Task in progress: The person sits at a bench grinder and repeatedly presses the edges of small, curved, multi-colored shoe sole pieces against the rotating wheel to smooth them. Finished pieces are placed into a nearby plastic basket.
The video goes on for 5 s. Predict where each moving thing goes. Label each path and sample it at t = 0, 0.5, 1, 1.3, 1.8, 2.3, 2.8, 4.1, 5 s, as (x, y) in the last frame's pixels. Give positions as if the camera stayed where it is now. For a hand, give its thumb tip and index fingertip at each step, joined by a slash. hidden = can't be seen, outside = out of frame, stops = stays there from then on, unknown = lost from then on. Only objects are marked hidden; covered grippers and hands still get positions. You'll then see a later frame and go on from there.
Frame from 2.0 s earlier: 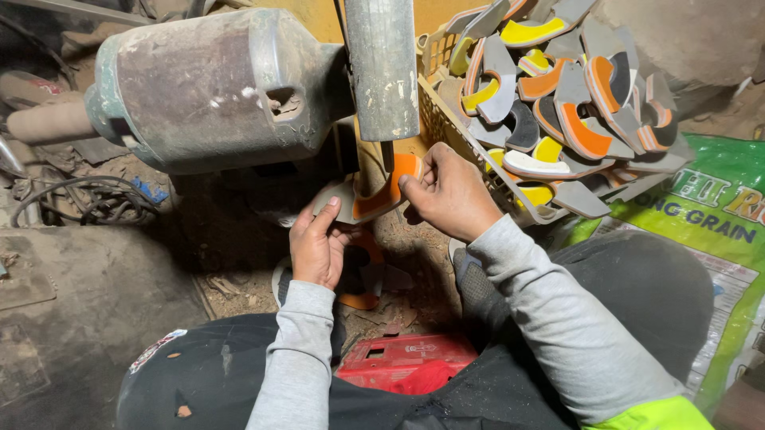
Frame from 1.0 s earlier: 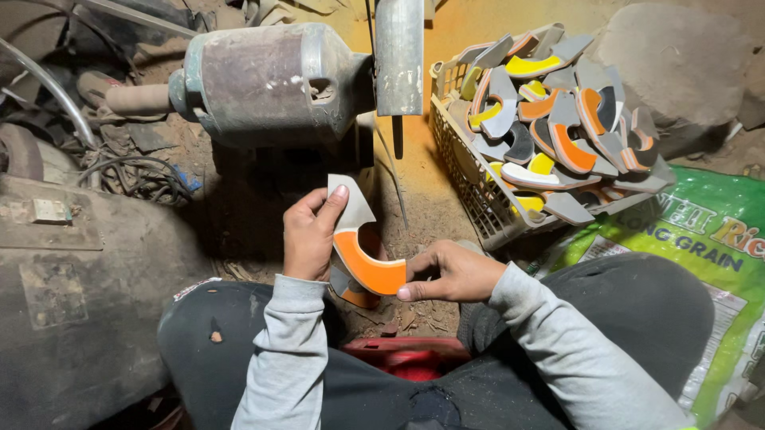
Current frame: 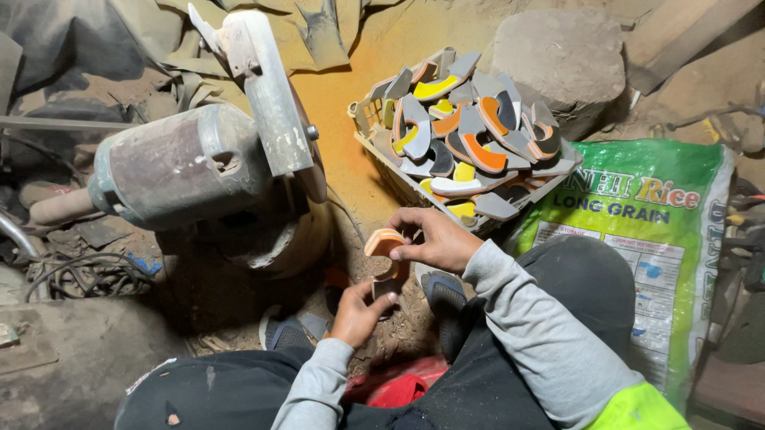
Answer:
curved orange and grey sole piece: (392, 260) (379, 248) (357, 208) (353, 197) (348, 194) (345, 205) (345, 205) (349, 203) (343, 197)
left hand: (393, 298)/(393, 286) (410, 294)/(408, 273) (404, 213)/(387, 189) (400, 193)/(389, 173) (374, 214)/(379, 195) (330, 207)/(354, 197) (327, 202)/(349, 192) (361, 220)/(368, 216) (339, 209)/(344, 196)
right hand: (394, 258)/(390, 235) (378, 255)/(359, 226) (343, 206)/(327, 178) (338, 196)/(321, 170) (334, 187)/(326, 166) (317, 179)/(319, 170) (316, 166)/(314, 155) (332, 186)/(343, 170) (315, 162)/(337, 131)

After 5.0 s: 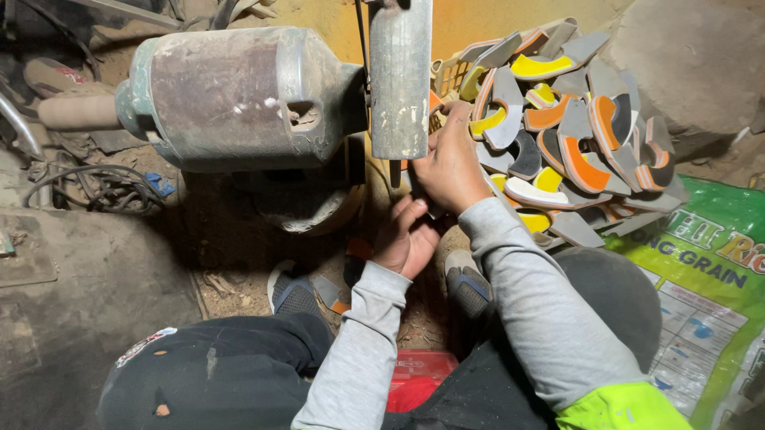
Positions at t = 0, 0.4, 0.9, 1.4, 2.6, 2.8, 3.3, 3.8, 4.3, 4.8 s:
curved orange and grey sole piece: (414, 179) (438, 220) (433, 202) (432, 210) (644, 254) stops
curved orange and grey sole piece: (361, 251) (361, 251) (361, 251) (361, 251) (361, 251) (361, 251) (465, 268) outside (545, 423) (476, 211)
left hand: (423, 205)/(431, 189) (510, 266)/(521, 252) (432, 253)/(440, 246) (452, 264)/(468, 251) (413, 302)/(410, 300) (417, 293)/(415, 291) (398, 286)/(374, 267) (444, 300)/(430, 269) (472, 273)/(462, 254) (474, 231)/(479, 238)
right hand: (408, 138)/(447, 105) (456, 231)/(441, 190) (498, 221)/(484, 195) (498, 218)/(489, 182) outside outside (457, 284)/(465, 265) (438, 241)/(446, 218) (446, 179)/(436, 179) (423, 148)/(423, 150)

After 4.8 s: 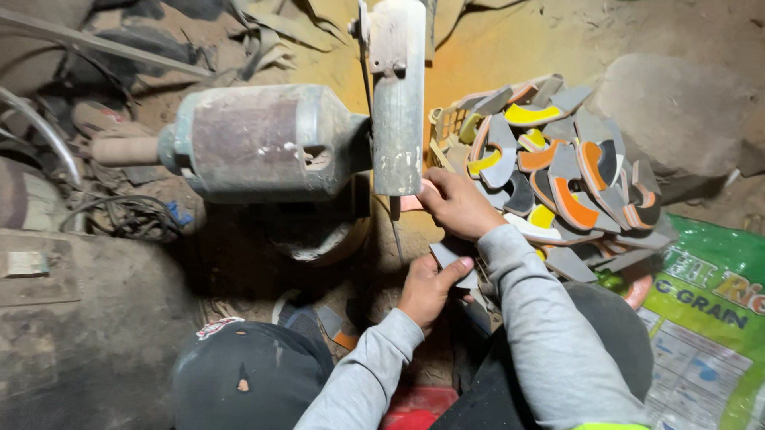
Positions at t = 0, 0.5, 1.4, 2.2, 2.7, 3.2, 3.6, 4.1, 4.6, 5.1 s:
curved orange and grey sole piece: (438, 233) (445, 233) (445, 241) (448, 237) (431, 224) (426, 220) (424, 219) (423, 217) (425, 227) (424, 238)
left hand: (467, 261)/(471, 268) (463, 243)/(470, 247) (462, 251)/(468, 254) (456, 281)/(426, 251) (484, 261)/(463, 234) (488, 249)/(475, 224) (487, 245)/(478, 225) (484, 248)/(478, 239) (463, 266)/(465, 247) (443, 271)/(448, 251)
right hand: (419, 186)/(420, 188) (418, 171)/(416, 170) (417, 175)/(416, 167) (442, 207)/(452, 203) (428, 226)/(420, 203) (421, 221)/(419, 194) (417, 218)/(414, 194) (410, 212)/(404, 188) (409, 208)/(405, 194) (410, 206)/(406, 187)

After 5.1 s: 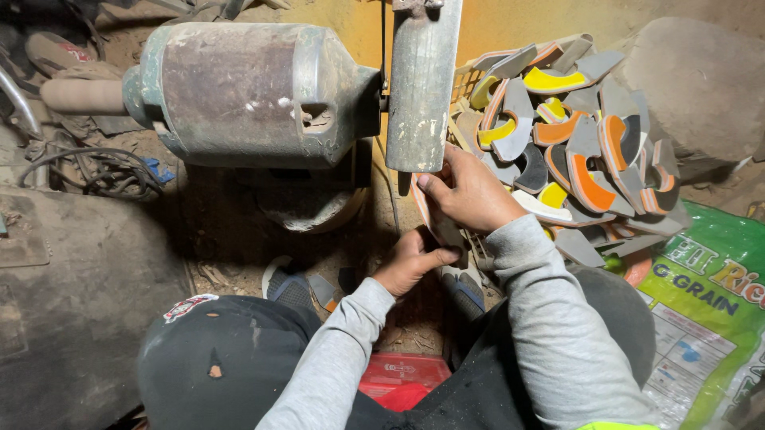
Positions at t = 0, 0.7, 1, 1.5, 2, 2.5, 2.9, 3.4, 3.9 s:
curved orange and grey sole piece: (427, 211) (421, 208) (421, 205) (421, 201) (423, 194) (426, 203) (478, 244) (482, 233) (452, 210)
left hand: (454, 254)/(458, 231) (433, 243)/(443, 231) (428, 236)/(436, 221) (424, 225)/(435, 221) (426, 218)/(434, 221) (439, 242)/(444, 234) (495, 294)/(461, 272) (500, 288)/(491, 254) (494, 265)/(502, 243)
right hand: (422, 181)/(418, 158) (423, 172)/(427, 152) (424, 168)/(426, 145) (422, 163)/(429, 144) (421, 157)/(432, 131) (427, 173)/(433, 145) (499, 237)/(473, 212) (504, 229)/(485, 191) (456, 218)/(466, 188)

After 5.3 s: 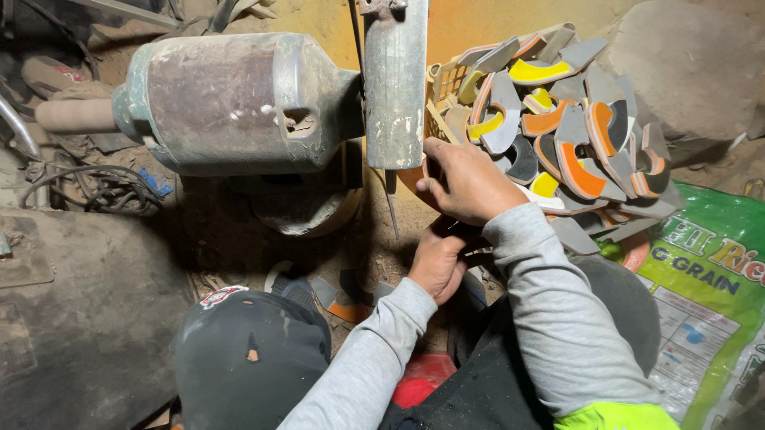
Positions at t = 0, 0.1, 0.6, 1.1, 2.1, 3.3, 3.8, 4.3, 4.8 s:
curved orange and grey sole piece: (416, 185) (416, 186) (411, 196) (408, 192) (432, 230) (427, 197) (419, 188) (416, 195) (408, 183)
left hand: (468, 240)/(471, 211) (466, 240)/(468, 213) (439, 238)/(442, 217) (418, 226)/(420, 209) (452, 269)/(446, 249) (486, 237)/(490, 227) (486, 229)/(487, 228) (442, 232)/(451, 227) (414, 208)/(416, 209)
right hand: (419, 185)/(420, 152) (418, 183)/(423, 151) (412, 172)/(425, 146) (413, 150)/(428, 143) (442, 218)/(442, 214) (432, 190)/(431, 152) (427, 181)/(423, 157) (418, 165)/(435, 165) (410, 142)/(420, 145)

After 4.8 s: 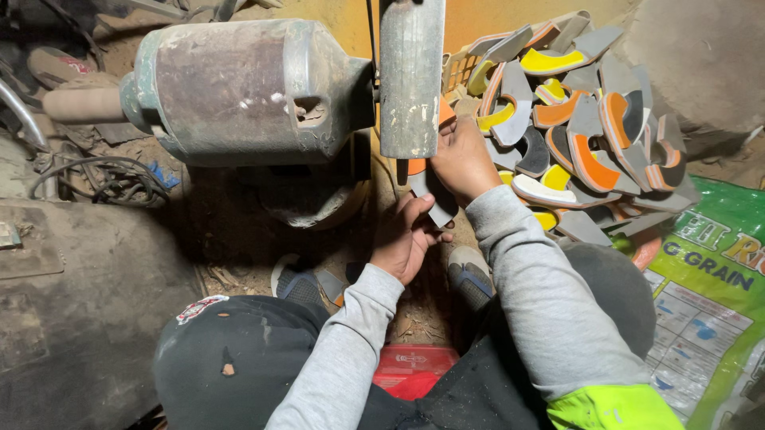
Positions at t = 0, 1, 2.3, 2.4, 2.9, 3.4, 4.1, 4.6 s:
curved orange and grey sole piece: (420, 174) (459, 224) (434, 181) (431, 182) (425, 176) (426, 175) (422, 182) (419, 183)
left hand: (425, 199)/(427, 201) (507, 263)/(504, 266) (501, 247)/(510, 220) (499, 246)/(508, 217) (497, 239)/(506, 211) (489, 237)/(499, 215) (458, 234)/(456, 210) (434, 225)/(438, 210)
right hand: (421, 132)/(432, 136) (466, 206)/(449, 194) (450, 189)/(448, 160) (449, 189)/(445, 161) (442, 184)/(445, 159) (436, 173)/(438, 146) (427, 162)/(441, 136) (422, 142)/(445, 139)

